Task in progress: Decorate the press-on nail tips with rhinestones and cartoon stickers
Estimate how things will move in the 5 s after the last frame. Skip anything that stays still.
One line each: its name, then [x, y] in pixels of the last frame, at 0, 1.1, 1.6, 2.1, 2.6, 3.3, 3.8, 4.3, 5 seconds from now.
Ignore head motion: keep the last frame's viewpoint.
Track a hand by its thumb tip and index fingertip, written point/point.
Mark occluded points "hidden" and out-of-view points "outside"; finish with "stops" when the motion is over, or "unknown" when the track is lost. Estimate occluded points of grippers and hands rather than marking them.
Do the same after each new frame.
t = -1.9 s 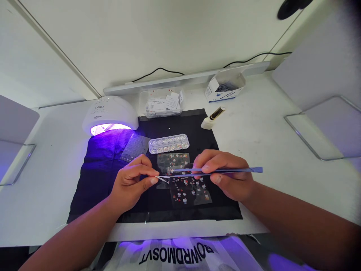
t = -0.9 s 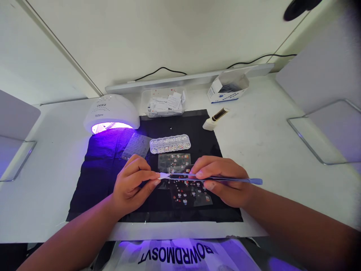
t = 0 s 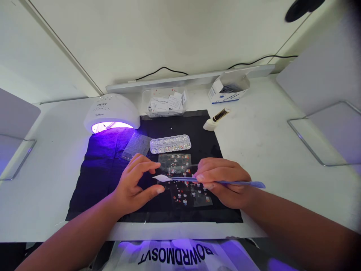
blue tweezers: [216, 181] [215, 175] [213, 175] [213, 174] [213, 173] [210, 174] [211, 170] [207, 173] [210, 171]
left hand: [161, 186]/[161, 166] [162, 179]/[159, 183] [163, 181]/[159, 185] [162, 180]/[157, 186] [158, 179]/[153, 185] [161, 182]/[156, 186] [158, 179]/[152, 185] [161, 181]/[155, 186] [160, 181]/[155, 186]
right hand: [205, 183]/[197, 183] [203, 177]/[197, 177] [201, 176]/[196, 175] [203, 175]/[197, 174] [207, 175]/[202, 172] [201, 177]/[197, 174] [204, 172]/[199, 168] [201, 175]/[195, 174] [205, 173]/[201, 162]

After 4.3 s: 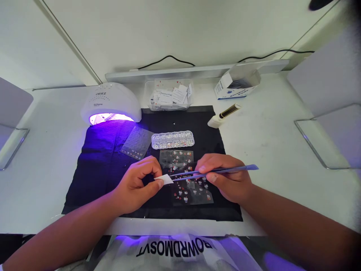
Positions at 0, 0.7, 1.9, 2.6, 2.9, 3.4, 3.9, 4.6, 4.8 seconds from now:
blue tweezers: [214, 172] [218, 171] [215, 172] [215, 169] [212, 171] [216, 167] [215, 165] [216, 168] [218, 172]
small white wipe pad: [164, 179] [164, 180] [165, 180] [163, 179] [165, 180] [162, 178] [161, 175] [156, 166] [155, 165]
left hand: [163, 179]/[157, 183] [162, 178]/[157, 183] [163, 179]/[157, 184] [161, 177]/[155, 183] [163, 179]/[157, 184] [160, 177]/[155, 182] [159, 174]/[153, 180] [154, 166]/[149, 172] [152, 165]/[148, 172]
right hand: [206, 174]/[200, 173] [211, 172]/[208, 161] [207, 174]/[205, 158] [212, 170]/[209, 155] [205, 172]/[202, 160] [212, 167]/[208, 159] [213, 166]/[208, 158] [212, 169]/[208, 160] [211, 173]/[207, 167]

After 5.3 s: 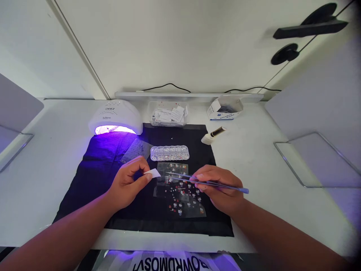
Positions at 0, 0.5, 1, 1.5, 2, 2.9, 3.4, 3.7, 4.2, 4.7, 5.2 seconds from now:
blue tweezers: [207, 182] [207, 193] [207, 190] [206, 185] [206, 183] [202, 176] [202, 178] [201, 178] [195, 173] [194, 171] [201, 172]
small white wipe pad: [153, 173] [154, 176] [156, 178] [156, 179] [159, 181] [159, 180] [161, 182] [161, 181] [159, 178] stops
left hand: [151, 173]/[146, 180] [151, 175]/[147, 182] [153, 179]/[151, 182] [153, 181]/[155, 181] [155, 183]/[156, 183] [156, 190]/[160, 178] [163, 191]/[164, 183] [164, 191]/[165, 180] [155, 181]/[157, 184] [154, 183]/[156, 188] [155, 175]/[154, 172]
right hand: [197, 186]/[197, 180] [200, 196]/[196, 192] [198, 192]/[194, 187] [196, 188]/[195, 181] [196, 186]/[197, 181] [196, 178]/[197, 173] [195, 182]/[197, 177] [195, 182]/[197, 178] [194, 175]/[194, 170] [192, 172]/[192, 169] [196, 175]/[198, 169]

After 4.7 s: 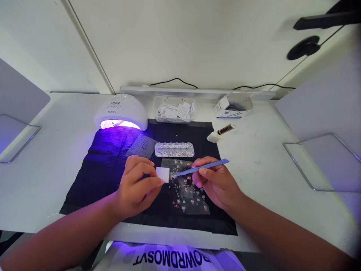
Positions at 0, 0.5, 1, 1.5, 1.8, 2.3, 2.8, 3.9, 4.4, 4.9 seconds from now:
blue tweezers: [200, 168] [209, 169] [210, 172] [211, 174] [210, 174] [210, 172] [208, 173] [208, 172] [208, 171] [213, 174]
small white wipe pad: [162, 175] [163, 173] [165, 174] [165, 173] [165, 173] [166, 175] [168, 176] [168, 178] [169, 181] [171, 182]
left hand: [159, 179]/[162, 183] [161, 170]/[159, 168] [161, 172]/[161, 173] [161, 173]/[160, 174] [161, 173]/[160, 175] [161, 175]/[161, 176] [162, 178]/[164, 177] [163, 182]/[166, 182] [165, 189]/[167, 183] [163, 192]/[167, 171]
right hand: [199, 169]/[198, 166] [203, 172]/[205, 166] [202, 175]/[205, 169] [201, 177]/[205, 171] [201, 177]/[204, 171] [202, 174]/[204, 170] [199, 175]/[200, 170] [199, 174]/[199, 170] [199, 173]/[201, 169] [202, 176]/[206, 171]

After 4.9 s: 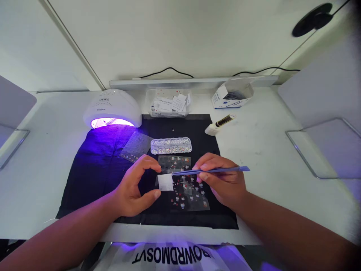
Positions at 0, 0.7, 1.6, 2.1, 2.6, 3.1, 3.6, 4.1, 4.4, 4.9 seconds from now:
blue tweezers: [210, 171] [209, 170] [206, 170] [206, 170] [205, 169] [205, 168] [205, 165] [206, 166] [205, 168] [205, 169]
left hand: [158, 192]/[161, 171] [158, 182]/[163, 174] [159, 177]/[160, 178] [159, 177]/[160, 180] [159, 177]/[161, 178] [161, 186]/[162, 176] [159, 181]/[158, 170] [153, 186]/[157, 169] [157, 179]/[159, 171] [157, 177]/[159, 170]

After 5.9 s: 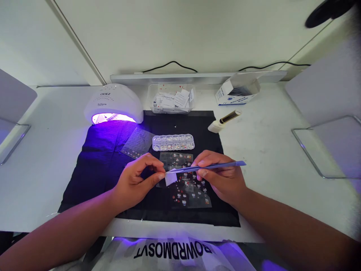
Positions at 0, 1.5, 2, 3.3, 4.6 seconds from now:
left hand: [163, 174]/[162, 169] [169, 176]/[164, 180] [167, 177]/[165, 181] [171, 175]/[167, 180] [173, 178]/[169, 182]

